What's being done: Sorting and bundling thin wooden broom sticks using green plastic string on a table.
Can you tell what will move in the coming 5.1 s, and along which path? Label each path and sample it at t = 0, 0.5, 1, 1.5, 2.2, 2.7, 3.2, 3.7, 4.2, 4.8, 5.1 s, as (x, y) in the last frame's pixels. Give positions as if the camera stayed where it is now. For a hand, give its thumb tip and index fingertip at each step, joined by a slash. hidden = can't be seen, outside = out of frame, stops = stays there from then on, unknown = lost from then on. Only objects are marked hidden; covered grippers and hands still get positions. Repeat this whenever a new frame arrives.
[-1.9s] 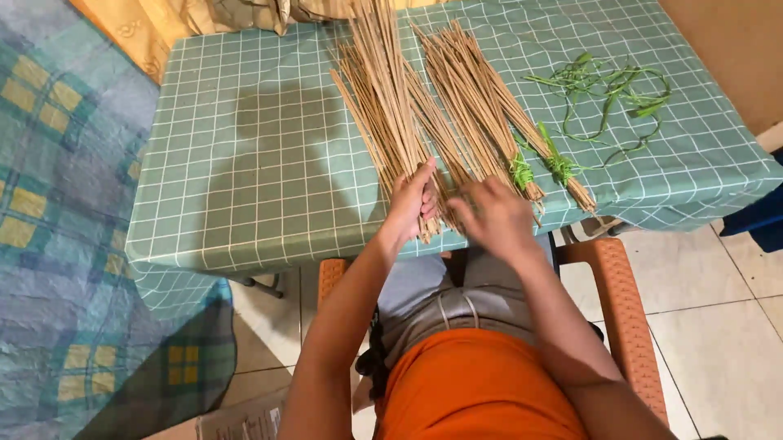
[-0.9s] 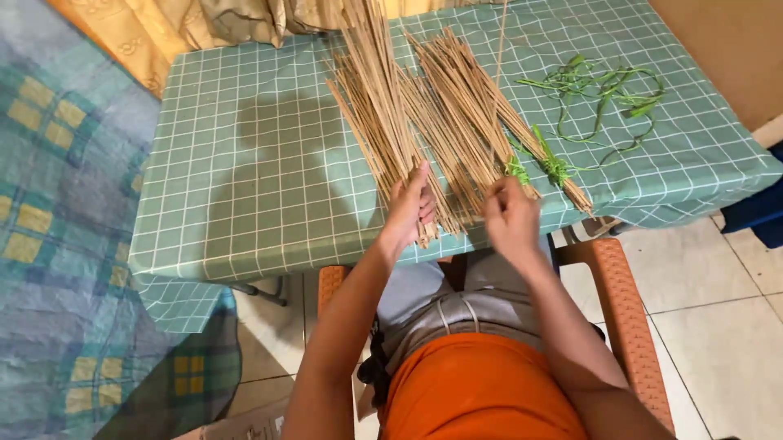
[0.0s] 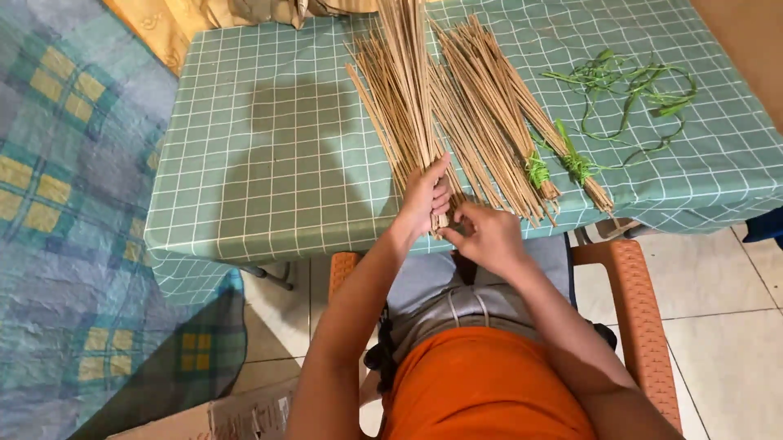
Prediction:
left hand: (448, 151)/(442, 176) (448, 152)/(439, 184) (450, 152)/(441, 186) (447, 156)/(441, 184) (469, 166)/(443, 171) (456, 177)/(446, 169) (454, 156)/(441, 174) (452, 159)/(443, 171) (459, 164)/(441, 173) (446, 156)/(447, 176) (443, 155)/(453, 179)
right hand: (446, 235)/(458, 223) (477, 207)/(490, 195) (500, 206)/(499, 181) (516, 189)/(516, 180) (456, 215)/(452, 210) (445, 219)/(449, 211) (436, 238)/(449, 229) (476, 208)/(493, 202) (501, 193)/(502, 190) (528, 180)/(525, 190) (491, 198)/(494, 208)

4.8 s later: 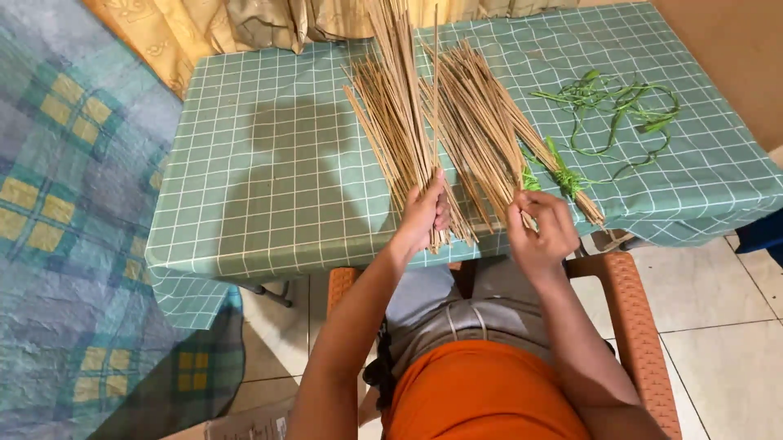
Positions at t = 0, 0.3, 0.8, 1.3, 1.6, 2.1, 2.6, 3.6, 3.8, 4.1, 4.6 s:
thin wooden stick: hidden hidden hidden hidden hidden hidden hidden (531, 75) (489, 101) (437, 133) (434, 147)
left hand: (441, 172)/(442, 191) (438, 171)/(448, 194) (454, 180)/(440, 194) (443, 164)/(439, 186) (447, 167)/(438, 185) (453, 172)/(439, 184) (444, 170)/(440, 182) (443, 168)/(442, 197) (442, 170)/(445, 194) (456, 175)/(441, 196) (452, 182)/(425, 184)
right hand: (520, 194)/(517, 203) (485, 212)/(489, 221) (440, 234)/(436, 232) (433, 245)/(431, 235) (434, 243)/(443, 212) (441, 249)/(448, 196) (479, 210)/(491, 201) (530, 196)/(526, 197) (492, 215)/(489, 216) (461, 230)/(457, 229) (458, 234)/(452, 230)

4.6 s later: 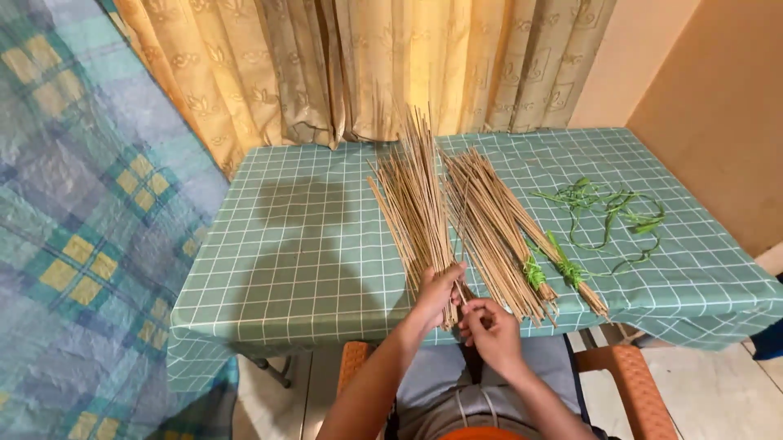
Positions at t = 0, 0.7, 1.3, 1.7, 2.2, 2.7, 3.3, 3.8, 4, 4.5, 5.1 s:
thin wooden stick: hidden hidden (450, 223) (442, 222) (458, 239) (457, 242) (457, 244) (452, 239) (451, 233) (453, 235) hidden
left hand: (464, 265)/(438, 265) (458, 256)/(451, 269) (454, 253)/(451, 267) (464, 261)/(440, 267) (465, 260)/(455, 277) (464, 258)/(455, 268) (468, 260)/(458, 268) (468, 260)/(463, 286) (461, 258)/(450, 270) stops
right hand: (469, 314)/(463, 309) (465, 284)/(466, 284) (470, 296)/(464, 295) (458, 306)/(459, 302) (496, 315)/(508, 303) (524, 315)/(530, 317) (477, 322)/(472, 313) (460, 344)/(458, 319) (470, 335)/(467, 325) (519, 315)/(512, 298) (513, 313)/(513, 301)

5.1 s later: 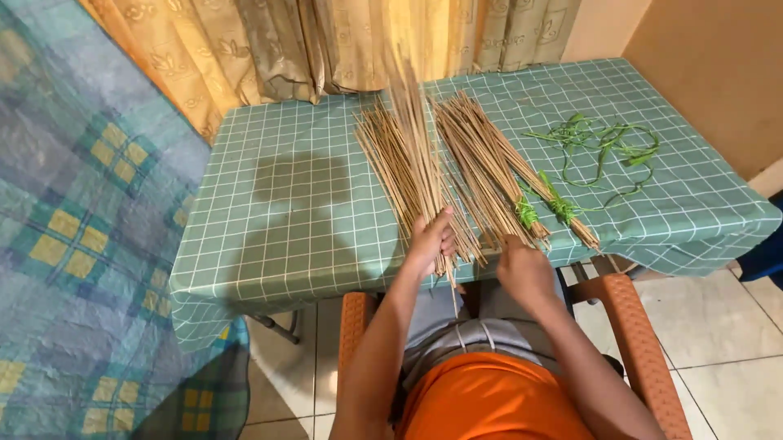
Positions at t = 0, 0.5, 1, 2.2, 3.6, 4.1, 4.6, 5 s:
untied bunch of thin wooden sticks: (422, 165) (407, 174) (426, 158) (420, 165) (415, 166) (414, 168) (413, 157) (415, 159)
right hand: (504, 255)/(505, 244) (479, 257)/(478, 243) (455, 269)/(453, 256) (455, 305)/(455, 279) (509, 250)/(502, 239) (506, 257)/(511, 254) (461, 270)/(454, 258) (473, 265)/(472, 255)

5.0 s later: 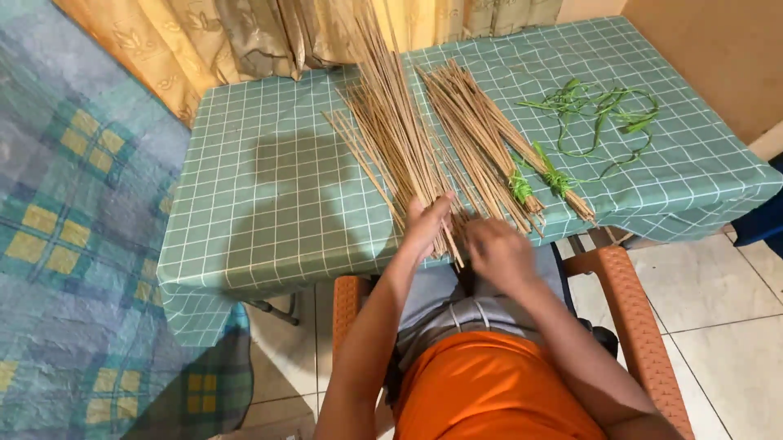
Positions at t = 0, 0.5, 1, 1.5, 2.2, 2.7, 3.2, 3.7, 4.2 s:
right hand: (468, 243)/(466, 234) (504, 229)/(497, 212) (517, 220)/(506, 202) (454, 243)/(452, 227) (452, 241)/(452, 237) (493, 235)/(490, 214) (502, 233)/(502, 231) (497, 224)/(503, 208) (445, 256)/(445, 242)

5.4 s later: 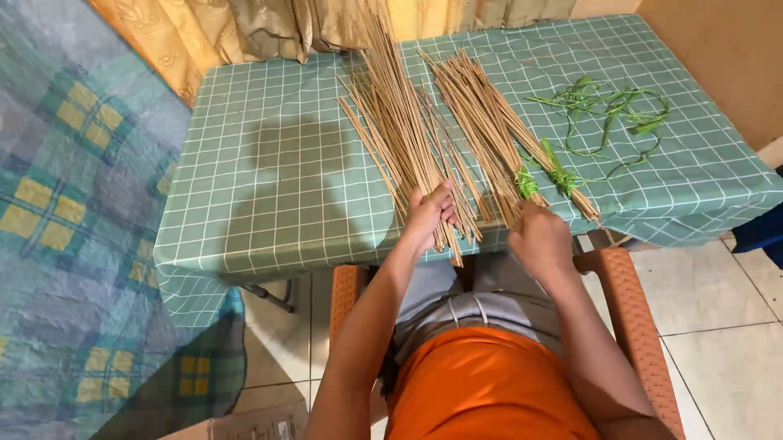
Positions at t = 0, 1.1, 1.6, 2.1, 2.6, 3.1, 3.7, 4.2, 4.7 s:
right hand: (525, 222)/(518, 209) (490, 234)/(494, 213) (509, 228)/(500, 213) (502, 217)/(496, 220) (460, 241)/(453, 245) (461, 239)/(450, 238) (518, 226)/(510, 207) (517, 210)/(508, 203) (457, 240)/(449, 236)

